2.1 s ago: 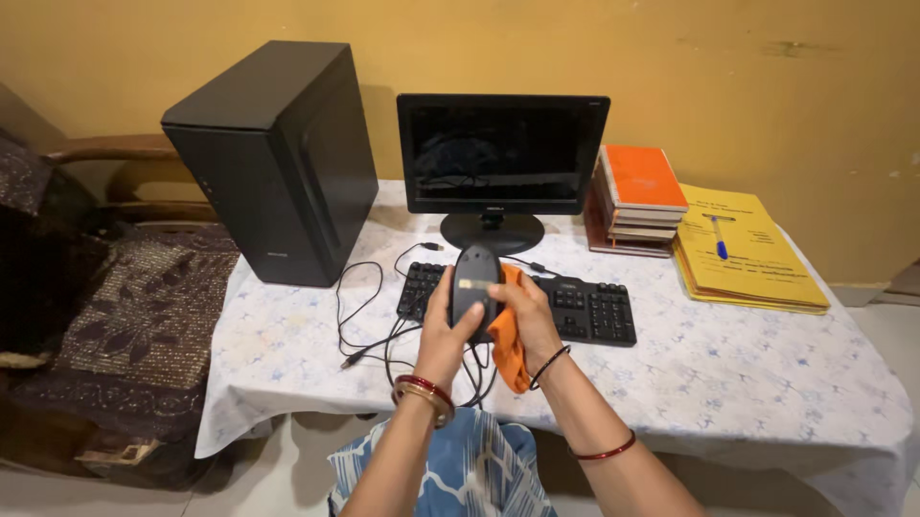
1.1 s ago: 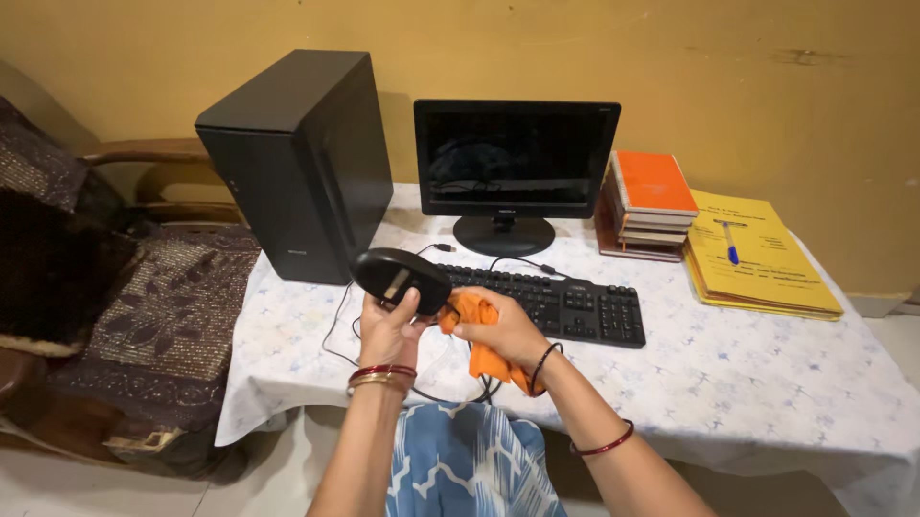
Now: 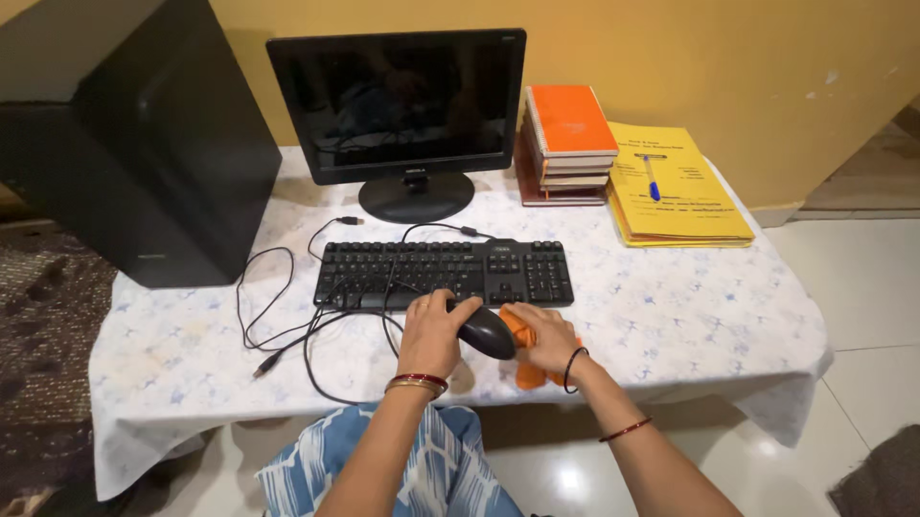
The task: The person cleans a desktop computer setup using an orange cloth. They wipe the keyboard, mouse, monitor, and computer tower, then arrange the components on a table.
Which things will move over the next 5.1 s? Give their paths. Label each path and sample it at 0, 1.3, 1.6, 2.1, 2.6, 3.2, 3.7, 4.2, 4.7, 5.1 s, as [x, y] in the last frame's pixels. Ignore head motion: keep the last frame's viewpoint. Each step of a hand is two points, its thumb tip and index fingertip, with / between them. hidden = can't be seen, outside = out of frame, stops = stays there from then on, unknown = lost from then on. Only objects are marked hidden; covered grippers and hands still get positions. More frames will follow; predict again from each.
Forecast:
black wired mouse: [483, 330] [644, 266] [609, 298] [604, 337] stops
thin black mouse cable: [259, 287] [382, 264] [420, 282] [275, 320] [404, 299] [498, 242] [525, 224] [481, 213] [459, 228] [482, 192]
left hand: [447, 327]/[477, 300] [377, 254]/[373, 254] [417, 291]/[409, 282] [371, 358]/[364, 335] [367, 344]/[364, 334] [379, 293]/[372, 289] [434, 241]/[428, 239] [358, 242]/[349, 241] [461, 244]/[445, 237] [372, 224]/[368, 219]
right hand: [519, 347]/[510, 305] [611, 271]/[650, 260] [581, 309]/[623, 289] [471, 307]/[471, 281] [453, 314]/[445, 307] [539, 240]/[538, 235] [443, 254]/[425, 209] [566, 235]/[552, 213] [470, 239]/[457, 207] [562, 190]/[560, 170]

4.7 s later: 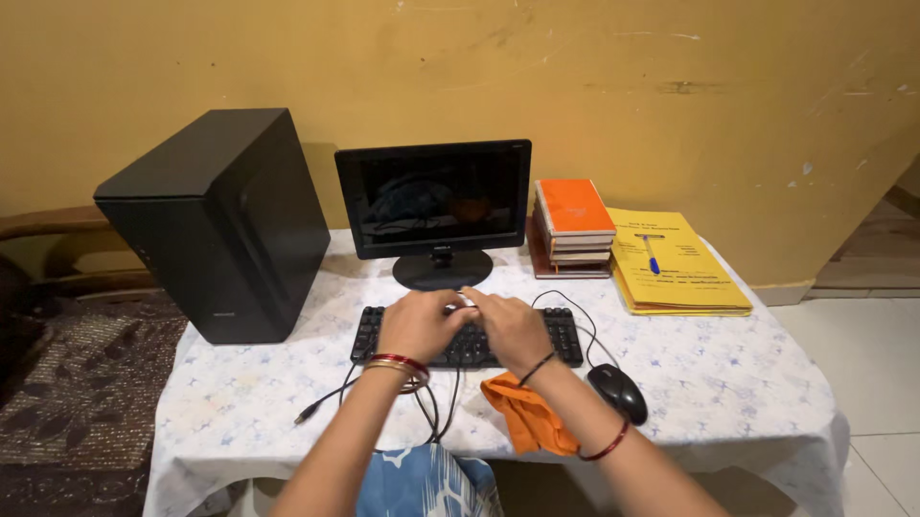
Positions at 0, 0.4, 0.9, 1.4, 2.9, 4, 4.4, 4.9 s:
thin black mouse cable: [471, 302] [489, 271] [491, 247] [487, 243] [443, 148] [428, 139] [355, 101] hidden
left hand: [473, 315]/[461, 310] [399, 303]/[395, 300] [401, 266]/[394, 264] [423, 243]/[420, 245] [380, 147]/[385, 154] [418, 167]/[423, 158] [341, 138]/[334, 132] [346, 208]/[346, 199]
right hand: [482, 311]/[469, 284] [561, 264]/[557, 248] [513, 278]/[534, 223] [549, 252]/[554, 252] [542, 183]/[551, 186] [414, 150]/[420, 164] [403, 146]/[423, 157] [402, 138]/[422, 150]

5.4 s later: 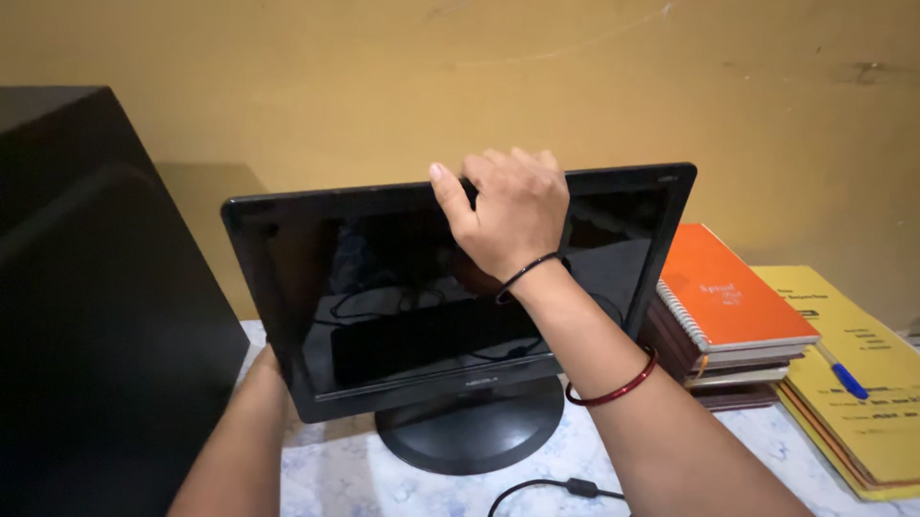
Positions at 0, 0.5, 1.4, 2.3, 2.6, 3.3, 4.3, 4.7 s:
black monitor: [460, 294] [460, 290] [475, 280] [487, 306] [478, 296] [483, 293] [514, 411] [514, 411]
left hand: [317, 242]/[323, 234] [318, 245]/[326, 241] [307, 260]/[319, 261] [307, 313]/[265, 286] [348, 353]/[284, 320] [360, 361]/[298, 330] outside outside
right hand: [434, 170]/[473, 195] [432, 164]/[472, 188] [448, 159]/[483, 184] [580, 247]/[621, 203] [602, 310]/[616, 259] [583, 335]/[614, 296] outside outside

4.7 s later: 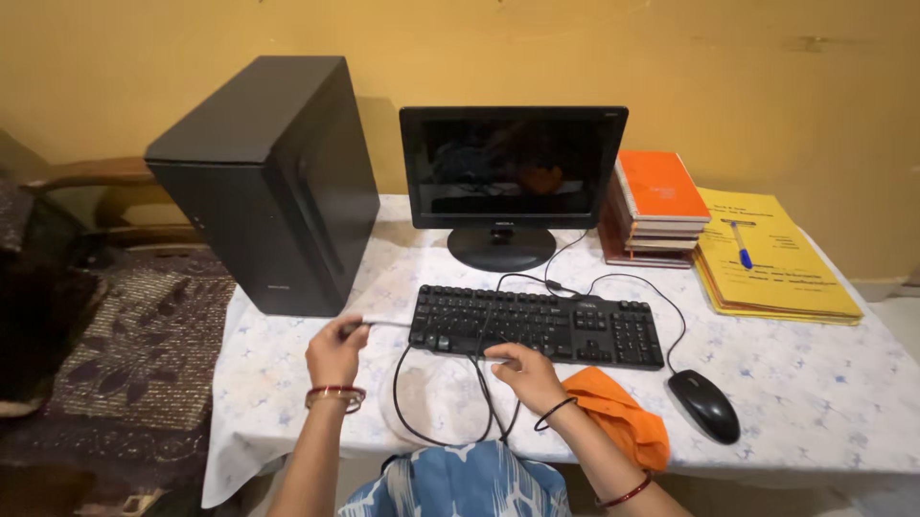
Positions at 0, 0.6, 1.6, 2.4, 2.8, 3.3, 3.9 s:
thick black keyboard USB cable: [431, 345] [529, 348] [523, 413] [407, 318] [295, 357] [275, 359] [101, 430]
left hand: [364, 332]/[356, 322] [436, 280]/[437, 264] [444, 314]/[460, 311] [266, 317]/[277, 305] [271, 300]/[338, 293] [230, 308]/[232, 289] [73, 353]/[84, 346]
right hand: [493, 369]/[489, 354] [479, 337]/[480, 306] [490, 299]/[487, 285] [492, 261]/[486, 272] [375, 286]/[371, 280] [389, 296]/[389, 287] [424, 317]/[436, 334]

